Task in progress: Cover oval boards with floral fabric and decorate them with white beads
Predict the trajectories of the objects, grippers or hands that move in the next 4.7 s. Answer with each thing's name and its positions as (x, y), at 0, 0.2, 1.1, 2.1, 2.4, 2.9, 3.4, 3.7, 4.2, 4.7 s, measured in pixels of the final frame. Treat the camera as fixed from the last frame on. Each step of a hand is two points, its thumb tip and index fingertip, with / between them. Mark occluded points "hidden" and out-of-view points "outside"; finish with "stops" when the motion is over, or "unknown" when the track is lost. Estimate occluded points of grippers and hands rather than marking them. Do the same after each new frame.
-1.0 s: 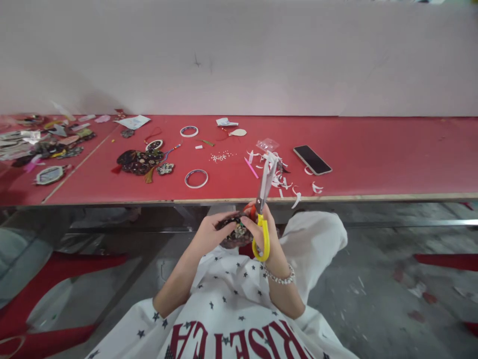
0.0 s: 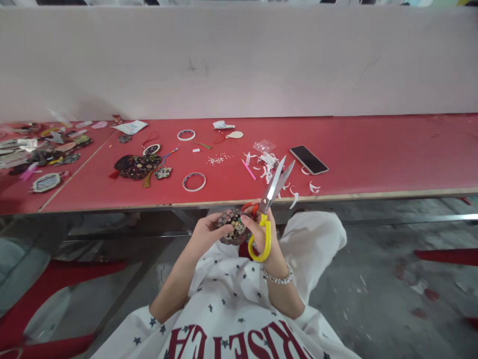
scissors with yellow and red handles: (264, 209) (268, 210) (278, 211) (251, 231) (254, 232) (254, 234) (252, 232) (251, 230) (248, 232) (250, 235)
oval board with dark floral fabric: (234, 226) (235, 227) (237, 215) (222, 189) (228, 197) (226, 197) (218, 192) (207, 185) (221, 193) (225, 198)
left hand: (234, 225)/(233, 215) (231, 227)/(231, 221) (245, 252)/(238, 221) (225, 192)/(223, 194) (230, 202)/(227, 206) (229, 202)/(227, 201) (222, 196)/(218, 191) (213, 185)/(213, 190) (227, 197)/(224, 198) (232, 203)/(227, 203)
right hand: (243, 216)/(252, 206) (246, 220)/(254, 207) (249, 218)/(261, 210) (243, 260)/(242, 217) (244, 245)/(242, 220) (243, 239)/(243, 230) unknown

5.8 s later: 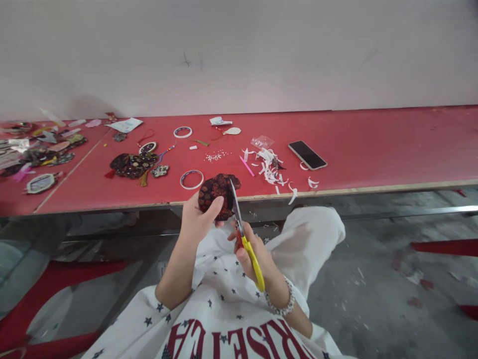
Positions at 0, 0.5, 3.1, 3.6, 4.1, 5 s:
scissors with yellow and red handles: (242, 232) (244, 233) (268, 205) (260, 209) (246, 224) (246, 226)
oval board with dark floral fabric: (218, 196) (222, 200) (239, 211) (218, 199) (211, 191) (214, 196)
left hand: (224, 197)/(219, 201) (227, 201)/(223, 204) (237, 216)/(231, 187) (227, 202)/(226, 204) (219, 192)/(217, 203) (222, 197)/(223, 213)
right hand: (239, 253)/(232, 227) (237, 240)/(234, 233) (249, 212)/(255, 208) (256, 235)/(246, 206) (240, 263)/(231, 209) (244, 246)/(230, 225)

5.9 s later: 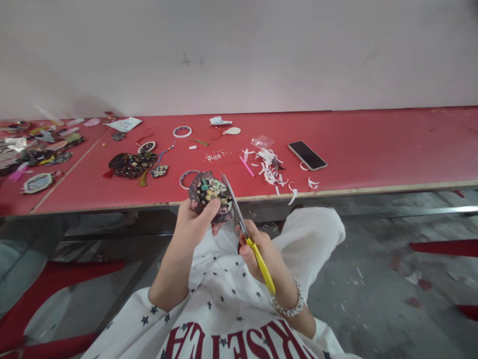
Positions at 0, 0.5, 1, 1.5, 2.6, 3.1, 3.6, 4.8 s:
scissors with yellow and red handles: (246, 233) (248, 237) (254, 226) (253, 231) (252, 227) (260, 224) (251, 225) hidden
left hand: (222, 198)/(220, 216) (220, 200)/(216, 217) (219, 198)/(218, 204) (220, 204)/(215, 202) (217, 204)/(213, 200) (218, 202)/(210, 196) (203, 190)/(206, 191) (213, 196)/(209, 195)
right hand: (240, 248)/(234, 233) (238, 248)/(239, 240) (254, 258)/(241, 221) (240, 260)/(245, 215) (237, 244)/(245, 219) (256, 253)/(250, 213) (252, 249)/(242, 217) unknown

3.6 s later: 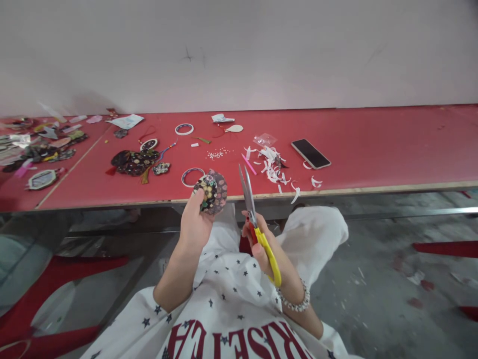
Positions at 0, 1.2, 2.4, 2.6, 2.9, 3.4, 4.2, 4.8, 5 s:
scissors with yellow and red handles: (254, 223) hidden (254, 233) (259, 226) (257, 229) (247, 233) stops
oval board with dark floral fabric: (211, 192) (215, 193) (228, 202) (224, 200) (223, 198) (213, 194) (219, 195) stops
left hand: (206, 188)/(209, 188) (216, 193)/(212, 193) (233, 203)/(227, 204) (229, 201)/(225, 199) (226, 198)/(222, 197) (219, 192)/(212, 190) (228, 198)/(222, 195) stops

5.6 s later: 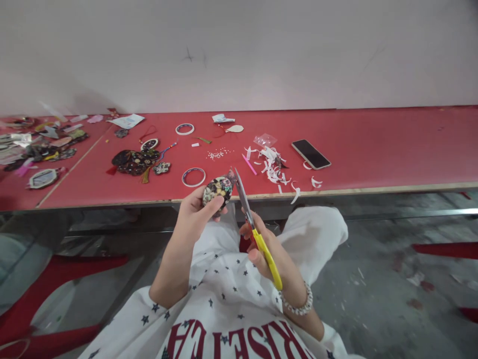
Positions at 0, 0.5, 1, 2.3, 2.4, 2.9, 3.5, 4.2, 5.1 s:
scissors with yellow and red handles: (252, 224) (246, 225) (248, 225) (254, 225) (249, 229) (250, 229) (250, 228) (253, 235) (270, 225)
oval board with dark floral fabric: (217, 192) (224, 195) (226, 198) (215, 195) (215, 195) (220, 199) (225, 200) (215, 200) (206, 190)
left hand: (225, 197)/(220, 194) (234, 201)/(229, 205) (235, 203)/(232, 206) (219, 200)/(213, 206) (220, 200)/(212, 207) (227, 204)/(215, 215) (229, 206)/(225, 210) (222, 204)/(218, 200) (211, 197)/(213, 192)
right hand: (251, 254)/(244, 211) (252, 258)/(233, 215) (253, 253)/(234, 218) (255, 261)/(242, 219) (253, 271)/(241, 217) (256, 266)/(237, 222) (258, 254)/(236, 227) (255, 261)/(240, 234) (264, 240)/(256, 228)

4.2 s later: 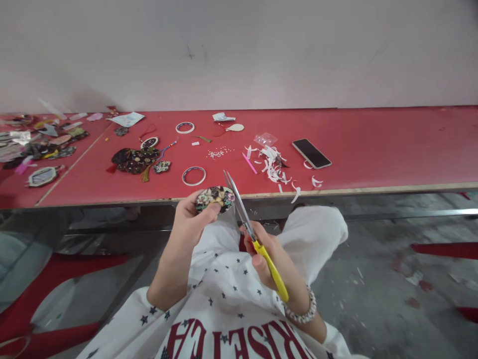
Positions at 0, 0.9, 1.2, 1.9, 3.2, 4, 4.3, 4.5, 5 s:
scissors with yellow and red handles: (252, 234) (269, 224) (269, 218) (272, 211) (272, 203) (251, 229) stops
oval board with dark floral fabric: (214, 199) (206, 189) (223, 214) (243, 210) (225, 194) (222, 200) stops
left hand: (221, 203)/(217, 200) (210, 196)/(213, 192) (213, 209)/(232, 206) (235, 232)/(223, 205) (226, 199)/(229, 193) (230, 207)/(223, 208) (231, 209)/(223, 210) (231, 210)/(222, 212) (227, 210)/(219, 211)
right hand: (254, 260)/(240, 234) (264, 240)/(256, 228) (270, 231)/(258, 214) (256, 213)/(254, 211) (257, 214)/(258, 197) (261, 272)/(234, 225) (255, 269)/(233, 228) (254, 266)/(233, 230) (250, 261)/(231, 231)

